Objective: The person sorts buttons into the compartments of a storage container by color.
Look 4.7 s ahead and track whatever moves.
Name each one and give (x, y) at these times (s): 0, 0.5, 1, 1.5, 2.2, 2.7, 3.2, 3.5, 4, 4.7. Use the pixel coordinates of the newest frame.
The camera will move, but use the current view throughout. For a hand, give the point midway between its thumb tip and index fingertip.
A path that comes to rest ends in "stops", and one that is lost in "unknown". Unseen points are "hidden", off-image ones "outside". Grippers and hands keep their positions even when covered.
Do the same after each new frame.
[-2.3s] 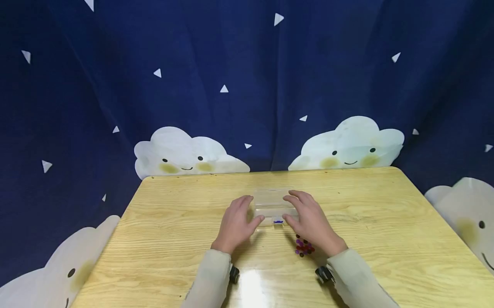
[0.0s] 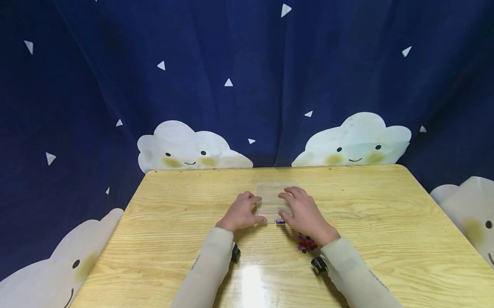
right hand: (281, 203) (291, 205) (298, 208) (308, 219) (308, 227) (307, 232) (308, 234) stops

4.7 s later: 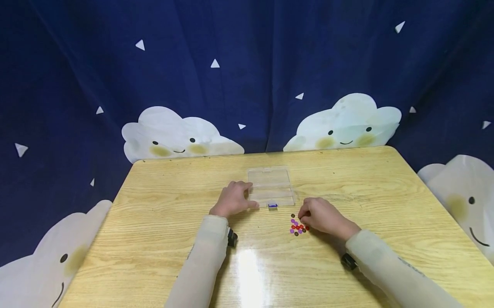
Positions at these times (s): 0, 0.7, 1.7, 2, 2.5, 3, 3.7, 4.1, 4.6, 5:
dark brown button: (300, 222) (301, 220) (299, 205) (297, 202) (294, 197) (290, 193) (282, 187) (279, 186) (273, 185) (272, 186)
right hand: (302, 219) (304, 219) (302, 204) (300, 202) (296, 197) (293, 193) (285, 187) (282, 185) (275, 186) (275, 187)

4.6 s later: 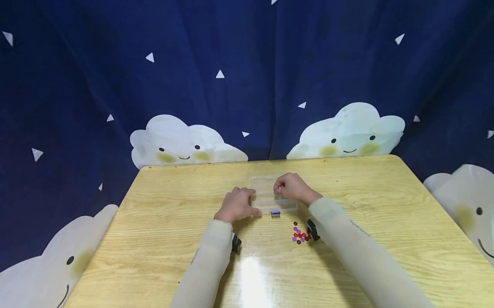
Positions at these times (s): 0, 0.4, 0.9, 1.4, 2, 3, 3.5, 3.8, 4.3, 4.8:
right hand: (277, 193) (277, 193) (279, 194) (278, 194) (281, 192) (290, 199) (299, 201) (299, 208) (299, 221) (297, 222)

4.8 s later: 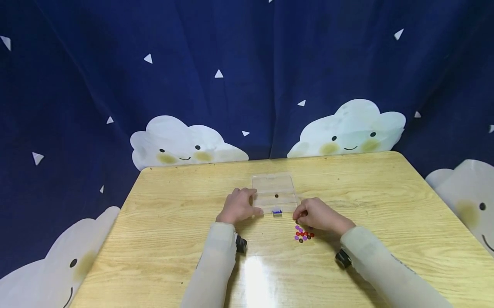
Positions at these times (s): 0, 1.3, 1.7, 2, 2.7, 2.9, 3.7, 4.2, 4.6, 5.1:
dark brown button: (297, 222) (295, 220) (296, 219) (296, 220) (298, 218) (299, 217) (300, 209) (294, 199) (287, 195) (278, 190)
right hand: (298, 221) (298, 220) (299, 220) (298, 220) (300, 218) (302, 216) (302, 207) (297, 199) (290, 194) (281, 190)

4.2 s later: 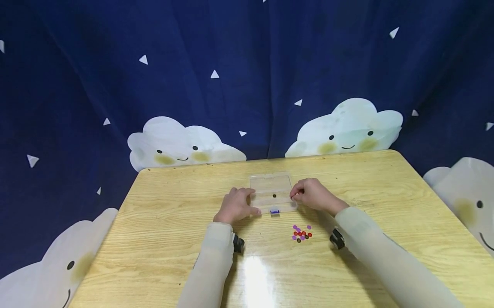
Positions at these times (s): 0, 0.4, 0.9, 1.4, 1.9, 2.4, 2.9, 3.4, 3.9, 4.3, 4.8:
dark brown button: (292, 198) (284, 195) (276, 190) (277, 193) stops
right hand: (294, 199) (287, 194) (278, 190) (280, 192) (280, 193) (281, 193) (281, 192) (281, 193) (285, 192) (292, 192) (301, 206)

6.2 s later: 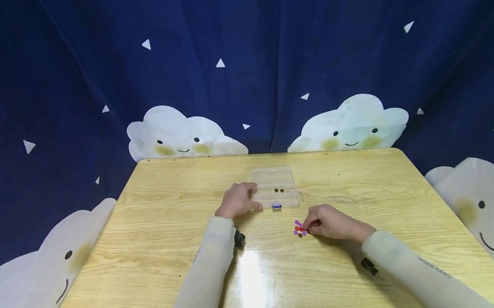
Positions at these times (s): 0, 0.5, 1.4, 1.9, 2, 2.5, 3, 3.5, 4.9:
dark brown button: (307, 231) (307, 231) (307, 230) (306, 229) (306, 228) (305, 225) (304, 221) (303, 211) (287, 185)
right hand: (309, 230) (308, 230) (310, 229) (309, 231) (309, 230) (309, 225) (308, 222) (306, 211) (290, 185)

